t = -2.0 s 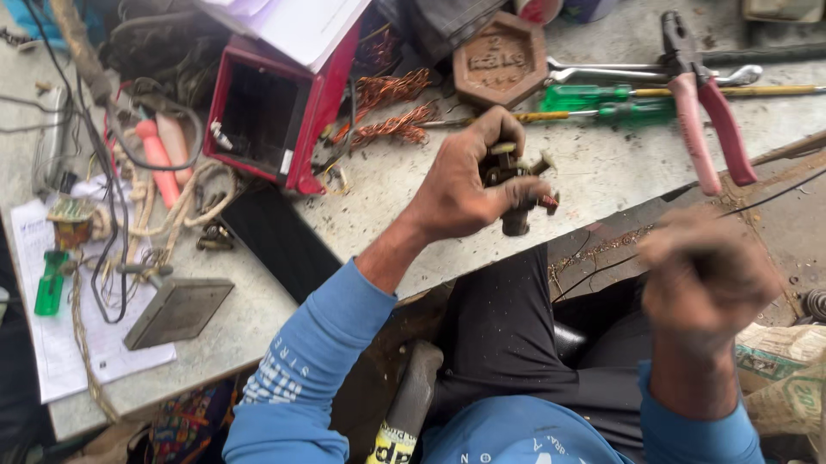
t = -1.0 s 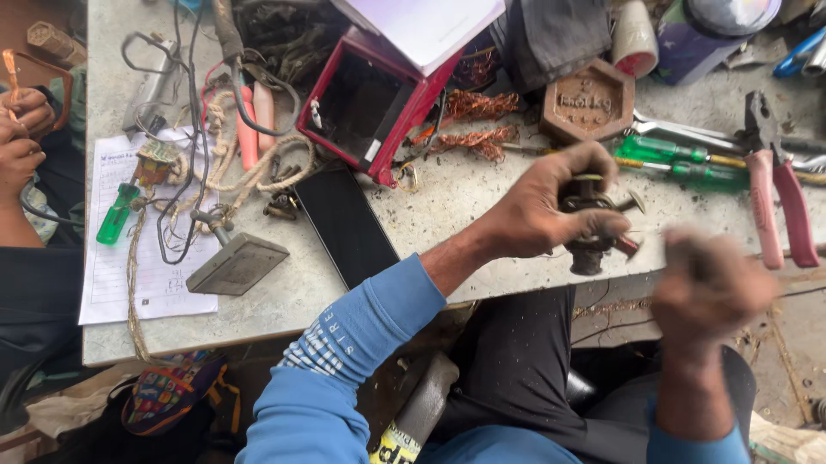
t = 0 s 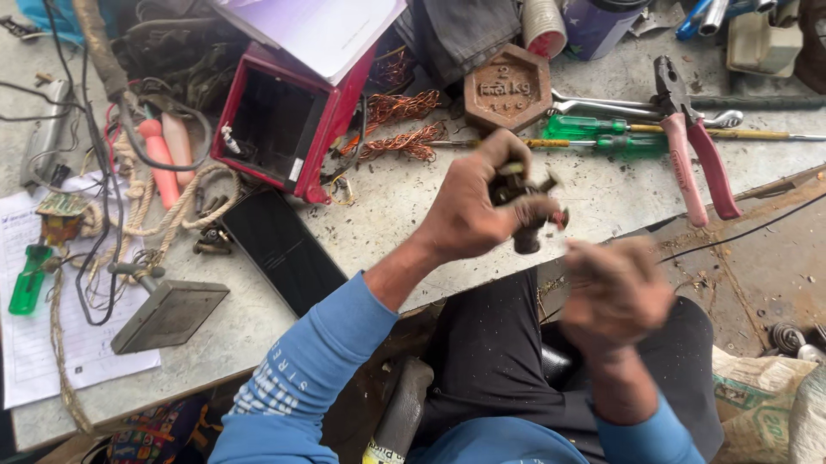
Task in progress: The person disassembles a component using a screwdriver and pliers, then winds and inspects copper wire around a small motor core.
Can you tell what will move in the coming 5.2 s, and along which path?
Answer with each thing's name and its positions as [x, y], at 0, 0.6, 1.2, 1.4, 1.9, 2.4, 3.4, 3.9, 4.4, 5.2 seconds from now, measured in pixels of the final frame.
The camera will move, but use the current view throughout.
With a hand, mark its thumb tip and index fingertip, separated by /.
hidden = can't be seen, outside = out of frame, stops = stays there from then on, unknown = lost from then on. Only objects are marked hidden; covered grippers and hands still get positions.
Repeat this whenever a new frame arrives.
small metal motor core: [523, 204] [523, 232] [526, 211] [524, 230] [516, 208] [515, 207] [514, 212] [518, 209] [509, 199] [511, 199]
thin copper wire: [559, 227] [557, 255] [558, 238] [553, 262] [552, 238] [547, 233] [548, 233] [551, 231] [548, 215] [547, 217]
left hand: [556, 212]/[523, 183] [551, 253]/[532, 208] [556, 224]/[528, 188] [549, 250]/[533, 207] [547, 220]/[525, 183] [545, 216]/[516, 183] [548, 223]/[520, 185] [551, 221]/[524, 182] [545, 202]/[516, 170] [542, 199]/[510, 172]
right hand: [570, 244]/[574, 239] [626, 221]/[630, 222] [554, 263]/[563, 261] [596, 239]/[593, 240] [606, 240]/[613, 242] [548, 258]/[554, 250] [552, 238]/[566, 212] [564, 236]/[569, 243] [595, 219]/[607, 210] [569, 210]/[579, 221]

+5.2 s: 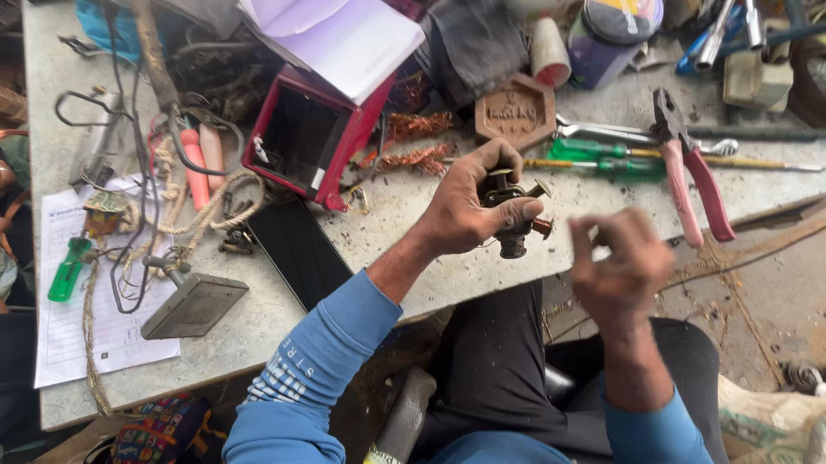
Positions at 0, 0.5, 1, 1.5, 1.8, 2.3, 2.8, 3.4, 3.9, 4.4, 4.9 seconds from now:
left hand: [540, 210]/[510, 185] [540, 214]/[508, 186] [542, 207]/[511, 182] [538, 214]/[513, 186] [538, 206]/[507, 179] [537, 201]/[505, 178] [541, 229]/[516, 191] [538, 197]/[512, 176] [542, 202]/[512, 180] [546, 195]/[517, 183] [543, 189]/[514, 180]
right hand: [568, 222]/[578, 233] [581, 224]/[591, 222] [552, 237]/[563, 240] [646, 212]/[646, 225] [574, 237]/[585, 207] [587, 216]/[592, 225] [645, 194]/[649, 197] [514, 258]/[537, 235] [534, 269]/[534, 264] [539, 260]/[538, 253] [549, 275]/[549, 263]

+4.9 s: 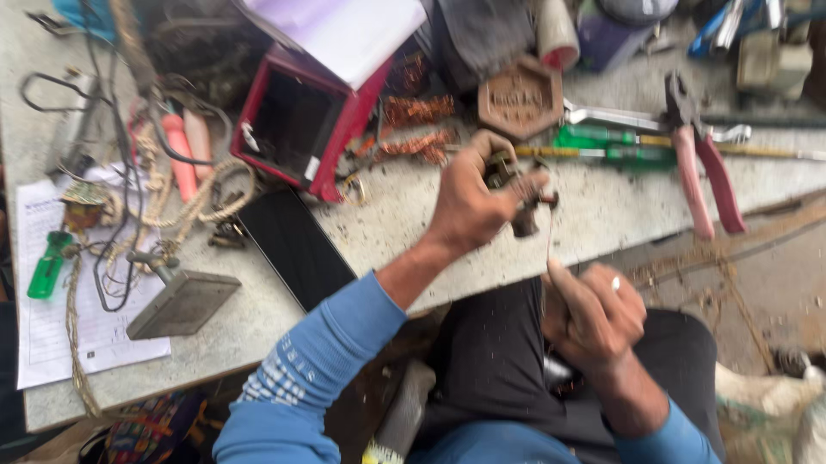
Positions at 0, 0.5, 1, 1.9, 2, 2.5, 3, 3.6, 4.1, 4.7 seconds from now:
small metal motor core: [519, 191] [536, 217] [524, 202] [524, 206] [530, 213] [524, 193] [521, 195] [517, 198] [513, 182] [517, 197]
thin copper wire: [550, 235] [599, 214] [561, 217] [591, 199] [594, 197] [565, 206] [568, 202] [557, 203] [551, 199] [557, 208]
left hand: [549, 178]/[518, 167] [567, 228]/[546, 192] [546, 199]/[527, 176] [557, 217]/[534, 174] [559, 227]/[531, 190] [559, 198]/[529, 164] [559, 199]/[525, 166] [551, 197]/[523, 165] [545, 174]/[514, 153] [551, 197]/[516, 170]
right hand: [552, 269]/[553, 257] [635, 185]/[632, 190] [558, 219]/[560, 216] [612, 221]/[609, 221] [630, 190]/[627, 189] [537, 224]/[546, 185] [602, 182]/[602, 184] [579, 180]/[576, 178] [551, 216]/[561, 217] [599, 171]/[596, 164]

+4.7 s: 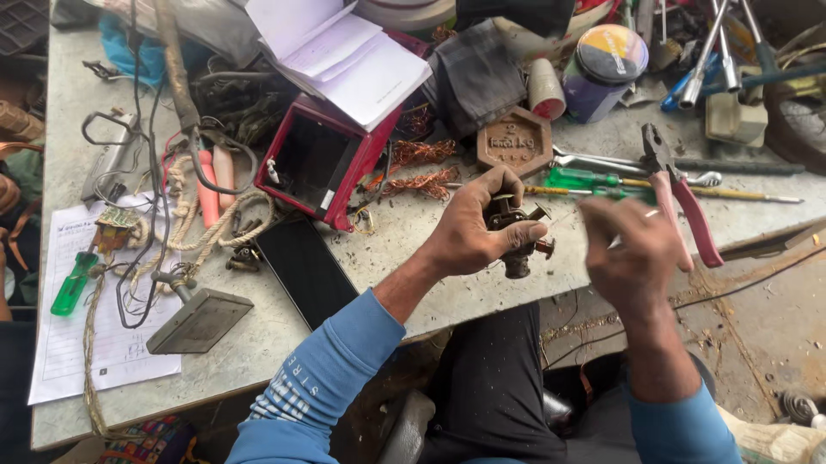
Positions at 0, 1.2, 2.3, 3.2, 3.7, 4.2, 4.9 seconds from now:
small metal motor core: [514, 233] [508, 219] [511, 222] [504, 223] [510, 227] [509, 233] [508, 218]
thin copper wire: [550, 245] [534, 246] [556, 303] [618, 315] [625, 365] [584, 231] [599, 367]
left hand: [543, 233]/[512, 211] [533, 211]/[506, 193] [535, 212]/[509, 197] [524, 215]/[504, 197] [539, 222]/[507, 202] [541, 228]/[512, 206] [530, 206]/[501, 195]
right hand: [585, 213]/[582, 207] [544, 261]/[542, 255] [555, 257]/[558, 251] [594, 232]/[596, 218] [574, 244]/[572, 246] [614, 206]/[610, 206] [569, 255]/[553, 252]

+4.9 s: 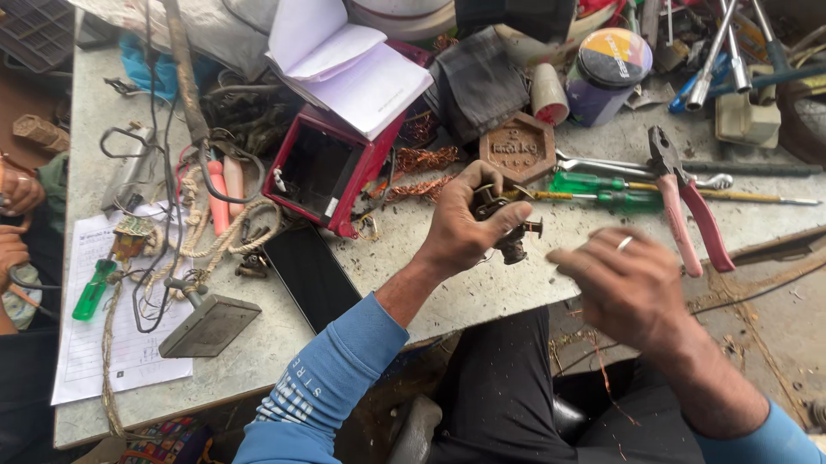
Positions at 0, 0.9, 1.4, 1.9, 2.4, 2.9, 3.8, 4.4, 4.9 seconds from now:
small metal motor core: [505, 220] [506, 220] [503, 216] [501, 233] [483, 198] [495, 218] [516, 231] [491, 223] [491, 223]
thin copper wire: [601, 367] [696, 395] [723, 379] [708, 384] [733, 281] [734, 251] [622, 394] [633, 373] [634, 416]
left hand: [526, 208]/[497, 198] [529, 213]/[498, 198] [530, 204]/[499, 193] [527, 226]/[505, 210] [491, 172]/[481, 179] [504, 191]/[497, 193] [571, 279]/[573, 232] [566, 311]/[581, 342] [624, 397]/[588, 330]
right hand: [568, 256]/[552, 253] [564, 249]/[566, 244] [612, 195]/[618, 187] [622, 210]/[624, 206] [714, 224]/[716, 224] [755, 256]/[746, 259] [650, 337]/[626, 316] [664, 450]/[644, 333] [656, 409]/[642, 384]

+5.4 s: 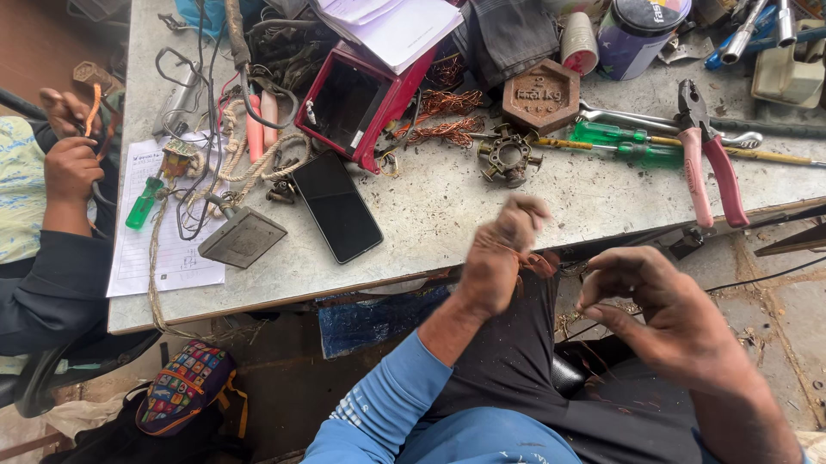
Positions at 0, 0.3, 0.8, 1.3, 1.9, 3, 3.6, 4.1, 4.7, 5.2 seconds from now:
thin copper wire: [539, 266] [500, 250] [548, 254] [546, 246] [539, 279] [544, 264] [569, 253] [555, 248] [553, 269] [557, 253]
left hand: [515, 218]/[527, 252] [479, 191]/[503, 213] [542, 229]/[571, 207] [573, 249]/[566, 214] [505, 201]/[526, 220] [522, 213]/[537, 220] [582, 265]/[586, 233] [552, 240]/[574, 234] [535, 221]/[560, 237] [571, 243]/[584, 249]
right hand: [590, 313]/[589, 266] [510, 357]/[513, 286] [555, 250]/[559, 222] [557, 263]/[562, 227] [532, 312]/[534, 285] [552, 292]/[550, 282] [571, 259]/[583, 248] [555, 267]/[566, 243] [562, 279]/[561, 261] [574, 269]/[567, 265]

